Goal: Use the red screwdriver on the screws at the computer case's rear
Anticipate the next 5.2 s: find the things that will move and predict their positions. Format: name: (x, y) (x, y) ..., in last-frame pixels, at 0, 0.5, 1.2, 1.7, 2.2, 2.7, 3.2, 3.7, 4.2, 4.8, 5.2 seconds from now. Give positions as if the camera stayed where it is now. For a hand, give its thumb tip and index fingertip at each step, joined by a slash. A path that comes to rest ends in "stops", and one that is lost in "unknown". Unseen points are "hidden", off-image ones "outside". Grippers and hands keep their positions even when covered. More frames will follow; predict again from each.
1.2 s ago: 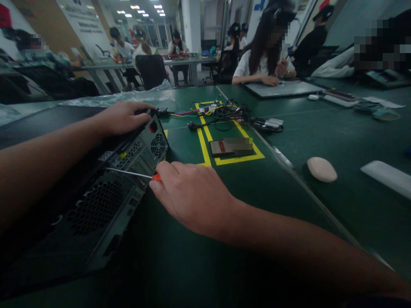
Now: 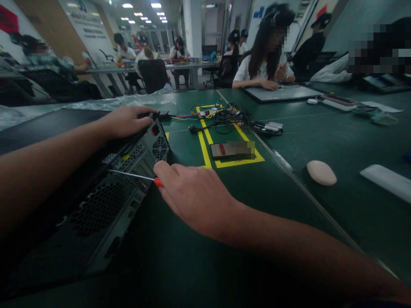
right hand: (161, 178)/(157, 177) (163, 177)/(159, 180) (157, 182)/(153, 175) (163, 179)/(157, 178) (165, 178)/(161, 179) (150, 182)/(161, 181) (164, 176)/(157, 175) (163, 177)/(159, 177) (164, 176)/(162, 179) (151, 181)/(163, 182) (163, 176)/(155, 173)

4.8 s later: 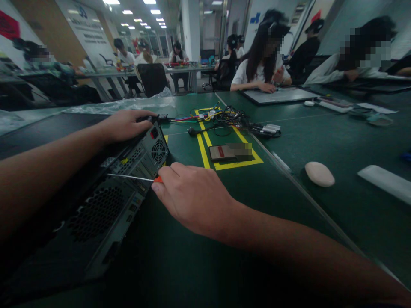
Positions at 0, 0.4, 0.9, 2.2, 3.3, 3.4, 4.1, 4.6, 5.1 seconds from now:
right hand: (150, 184)/(162, 185) (161, 180)/(154, 177) (161, 180)/(155, 179) (161, 179)/(147, 175) (160, 178)/(155, 180) (160, 178)/(157, 181) (149, 186)/(156, 182) (161, 178)/(150, 175) (162, 177)/(157, 178)

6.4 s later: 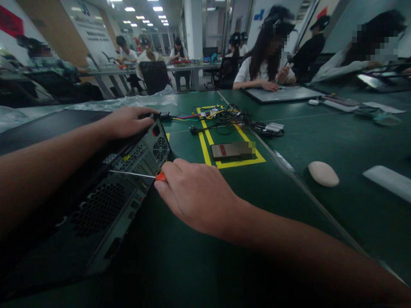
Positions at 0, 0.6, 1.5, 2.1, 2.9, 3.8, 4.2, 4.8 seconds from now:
right hand: (153, 178)/(163, 180) (164, 176)/(152, 170) (153, 177)/(160, 178) (165, 175)/(150, 169) (165, 174)/(154, 170) (164, 174)/(152, 169) (164, 174)/(153, 169) (161, 175)/(156, 170)

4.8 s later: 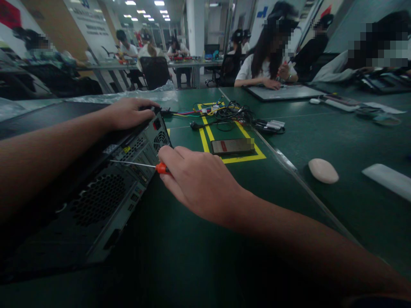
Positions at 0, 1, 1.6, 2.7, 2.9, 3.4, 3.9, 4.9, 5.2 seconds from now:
right hand: (163, 166)/(158, 162) (166, 168)/(156, 163) (158, 172)/(166, 178) (164, 168)/(156, 166) (165, 169)/(155, 165) (165, 168)/(156, 165) (163, 169)/(156, 166) (164, 168)/(160, 166) (158, 170)/(168, 173)

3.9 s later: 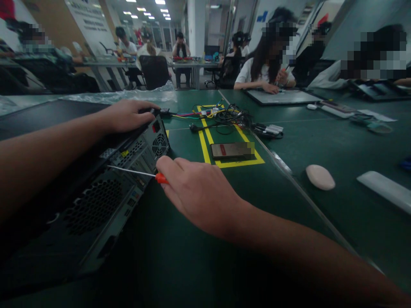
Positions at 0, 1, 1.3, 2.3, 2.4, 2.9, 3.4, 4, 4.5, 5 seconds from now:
right hand: (163, 176)/(155, 171) (164, 174)/(160, 172) (157, 176)/(168, 178) (167, 174)/(159, 167) (167, 173)/(158, 166) (166, 173)/(158, 168) (165, 172)/(158, 167) (163, 175)/(165, 173) (158, 179)/(158, 166) (163, 173)/(156, 169)

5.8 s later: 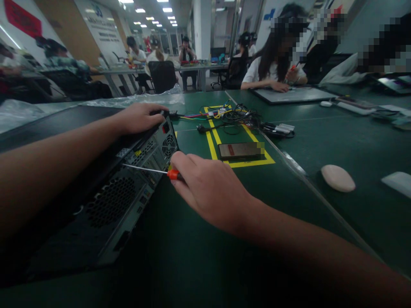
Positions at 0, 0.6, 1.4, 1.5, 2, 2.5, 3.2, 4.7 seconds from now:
right hand: (175, 173)/(169, 168) (172, 176)/(174, 171) (174, 172)/(168, 169) (175, 172)/(168, 169) (173, 171)/(167, 167) (175, 171)/(168, 168) (165, 177)/(169, 171) (173, 174)/(170, 169)

